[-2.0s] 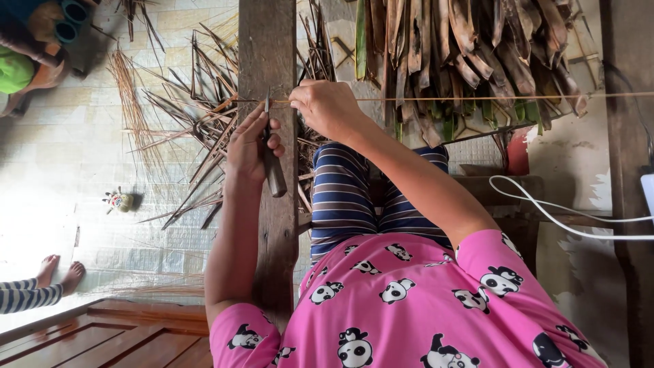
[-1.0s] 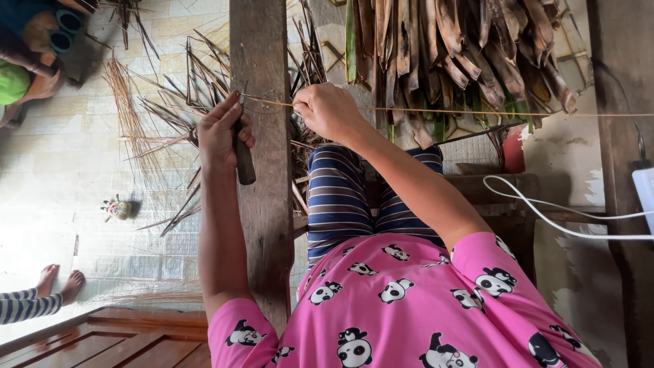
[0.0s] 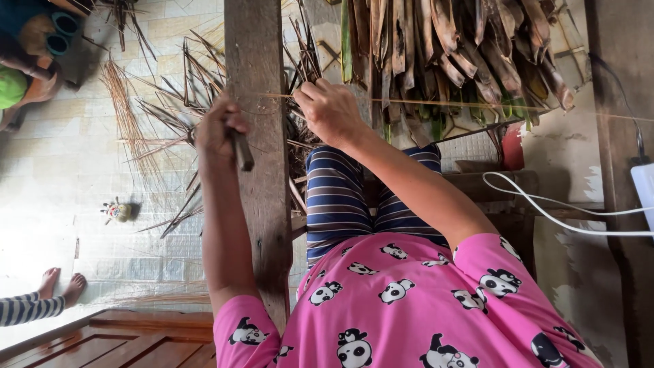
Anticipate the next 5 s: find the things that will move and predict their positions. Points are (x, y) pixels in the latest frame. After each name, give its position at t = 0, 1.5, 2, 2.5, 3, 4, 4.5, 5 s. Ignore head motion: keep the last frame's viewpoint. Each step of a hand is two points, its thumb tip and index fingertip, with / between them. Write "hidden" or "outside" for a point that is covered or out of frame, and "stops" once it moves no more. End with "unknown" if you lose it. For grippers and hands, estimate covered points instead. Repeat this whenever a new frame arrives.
knife with dark wooden handle: (237, 135) (272, 142) (258, 143) (222, 130) (254, 134) (270, 149) (184, 147) (146, 141)
long thin palm leaf rib: (465, 104) (454, 124) (464, 130) (470, 132) (470, 131) (457, 137) (465, 124) (456, 108)
left hand: (228, 98)/(230, 96) (273, 103)/(277, 96) (258, 104)/(265, 96) (212, 91)/(217, 99) (252, 95)/(260, 89) (273, 111)/(277, 101) (184, 101)/(174, 98) (169, 119)/(175, 111)
right hand: (302, 96)/(301, 101) (301, 97)/(299, 107) (310, 92)/(311, 107) (318, 101)/(320, 114) (311, 100)/(312, 115) (303, 102)/(307, 116) (316, 109)/(318, 122) (314, 122)/(323, 136)

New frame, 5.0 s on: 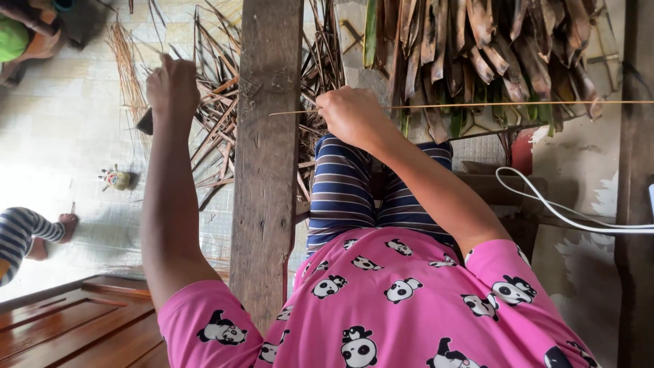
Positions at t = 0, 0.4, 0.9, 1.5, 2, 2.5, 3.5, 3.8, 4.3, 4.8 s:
knife with dark wooden handle: (153, 107) (240, 121) (247, 146) (148, 293) (203, 308) (206, 292) (215, 288) (213, 281) (210, 246) (209, 182)
long thin palm leaf rib: (480, 104) (466, 95) (465, 74) (87, 187) hidden hidden hidden hidden hidden hidden
left hand: (178, 87)/(185, 79) (271, 127)/(264, 113) (275, 139)/(272, 136) (153, 292)/(148, 283) (199, 306)/(198, 312) (215, 283)/(218, 295) (220, 273)/(225, 280) (220, 259)/(225, 262) (210, 242)/(216, 242) (214, 181)/(219, 171)
right hand: (330, 104)/(339, 120) (315, 111)/(320, 116) (301, 128)/(306, 134) (307, 105)/(303, 96) (289, 206)/(273, 197) (234, 218)/(214, 180) (270, 50)/(298, 19) (251, 112)/(254, 67) (238, 86)/(236, 53) (282, 70)/(295, 41)

